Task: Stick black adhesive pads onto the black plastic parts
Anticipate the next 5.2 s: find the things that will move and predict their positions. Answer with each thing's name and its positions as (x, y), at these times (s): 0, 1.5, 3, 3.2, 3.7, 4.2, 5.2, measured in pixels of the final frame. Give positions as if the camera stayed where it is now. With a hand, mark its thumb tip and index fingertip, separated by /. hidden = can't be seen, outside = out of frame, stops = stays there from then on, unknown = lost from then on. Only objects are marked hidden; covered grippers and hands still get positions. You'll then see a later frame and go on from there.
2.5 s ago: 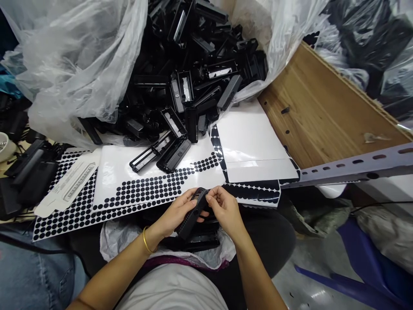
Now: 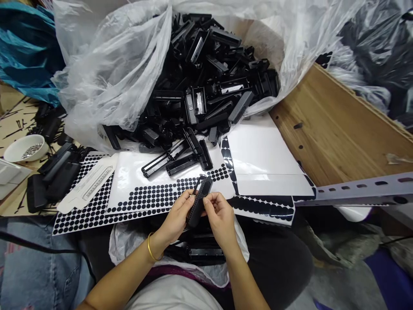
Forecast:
black plastic part: (199, 201) (209, 217) (200, 224) (200, 223) (194, 222) hidden hidden
black plastic part: (182, 164) (182, 164) (182, 164) (182, 164) (182, 164) (182, 164) (196, 195)
left hand: (198, 195)/(200, 196) (214, 199)/(216, 199) (213, 212)/(212, 199) (211, 211)/(210, 200) (206, 214)/(209, 204) (185, 170)/(184, 169) (195, 190)/(195, 194)
right hand: (204, 197)/(204, 202) (228, 213)/(228, 221) (215, 205)/(216, 211) (213, 204)/(214, 211) (214, 204)/(217, 200) (202, 199)/(199, 201) (202, 192)/(202, 197)

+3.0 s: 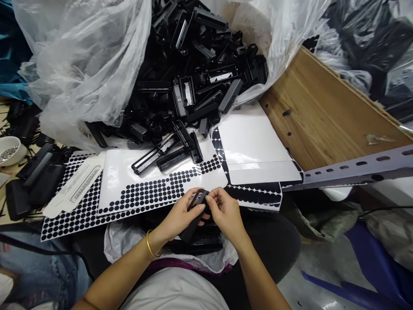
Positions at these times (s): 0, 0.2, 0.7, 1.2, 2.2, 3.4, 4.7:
black plastic part: (173, 158) (173, 158) (173, 158) (173, 158) (188, 188) (202, 200) (190, 215)
left hand: (206, 203)/(205, 191) (204, 202)/(204, 192) (199, 206)/(202, 195) (177, 164)/(175, 163) (187, 183)/(187, 186) (204, 188)/(205, 188) (200, 196)/(202, 194)
right hand: (207, 196)/(209, 202) (206, 195)/(208, 202) (207, 195)/(210, 191) (195, 191)/(192, 194) (194, 185)/(194, 189) (233, 209)/(229, 213) (206, 194)/(206, 201)

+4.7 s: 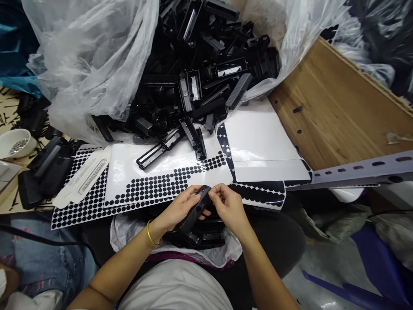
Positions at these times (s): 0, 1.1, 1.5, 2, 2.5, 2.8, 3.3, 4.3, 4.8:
black plastic part: (150, 157) (151, 154) (178, 175) (194, 189) (194, 188) (200, 189) (202, 188) stops
left hand: (205, 192)/(207, 190) (170, 165)/(166, 156) (177, 170)/(176, 177) (192, 181)/(190, 190) (193, 183)/(190, 190) (199, 182)/(197, 188) (201, 181)/(202, 185) (202, 192)/(208, 182) (202, 191)/(207, 180)
right hand: (211, 191)/(211, 198) (201, 181)/(196, 182) (189, 186)/(189, 191) (199, 185)/(199, 190) (201, 189)/(200, 192) (247, 205)/(246, 203) (231, 208)/(224, 212) (205, 196)/(207, 204) (205, 194)/(206, 202)

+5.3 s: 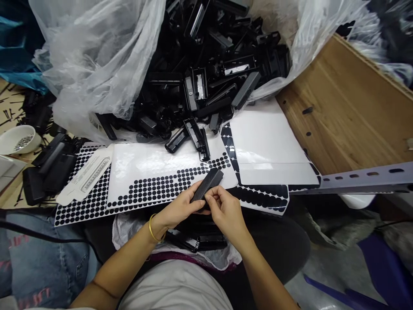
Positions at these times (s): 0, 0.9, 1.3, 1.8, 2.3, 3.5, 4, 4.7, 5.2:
black plastic part: (176, 139) (176, 139) (176, 139) (176, 139) (179, 158) (199, 193) (203, 193) stops
left hand: (208, 202)/(213, 181) (211, 200)/(215, 177) (211, 201)/(211, 178) (196, 200)/(201, 180) (181, 158)/(178, 165) (199, 186)/(199, 192) (205, 187)/(207, 187) (202, 195)/(208, 181) (202, 195)/(208, 180)
right hand: (208, 195)/(207, 201) (229, 197)/(253, 178) (232, 195)/(240, 179) (231, 193)/(231, 185) (190, 187)/(188, 188) (209, 195)/(207, 198) (267, 212)/(263, 212) (209, 199)/(209, 205) (206, 197)/(205, 202)

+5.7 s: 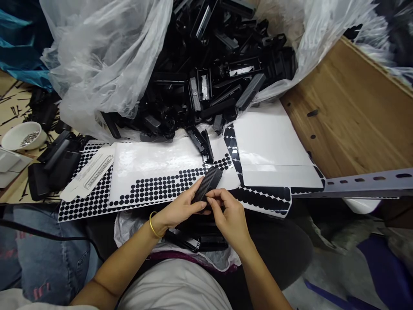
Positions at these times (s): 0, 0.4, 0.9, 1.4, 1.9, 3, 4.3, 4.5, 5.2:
black plastic part: (196, 140) (196, 140) (196, 140) (197, 140) (184, 172) (205, 200) (200, 217) stops
left hand: (208, 203)/(207, 175) (208, 200)/(204, 173) (204, 204)/(205, 178) (193, 147)/(202, 138) (188, 163)/(186, 169) (206, 182)/(203, 188) (209, 197)/(211, 198) (209, 197)/(211, 198) (211, 201)/(211, 199)
right hand: (210, 196)/(206, 198) (209, 196)/(208, 188) (229, 193)/(232, 183) (211, 194)/(208, 196) (190, 193)/(189, 197) (246, 207)/(245, 208) (216, 202)/(219, 209) (215, 201)/(218, 208) (214, 200)/(216, 206)

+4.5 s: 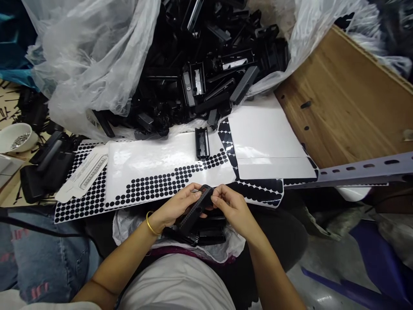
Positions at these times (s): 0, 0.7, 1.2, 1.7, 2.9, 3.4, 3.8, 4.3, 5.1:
black plastic part: (202, 143) (202, 143) (202, 143) (202, 143) (197, 187) (199, 187) (197, 187) (201, 192) (210, 192)
left hand: (206, 191)/(208, 193) (208, 195)/(208, 193) (206, 198)/(205, 194) (207, 168)/(205, 168) (197, 178)/(197, 180) (198, 178)/(198, 181) (197, 179)/(198, 181) (202, 180)/(202, 185) (214, 180)/(214, 183)
right hand: (212, 195)/(215, 202) (211, 194)/(213, 199) (206, 193)/(208, 199) (221, 185)/(219, 181) (203, 184)/(202, 188) (205, 183)/(204, 188) (204, 184)/(203, 189) (248, 205)/(247, 206) (236, 204)/(235, 209)

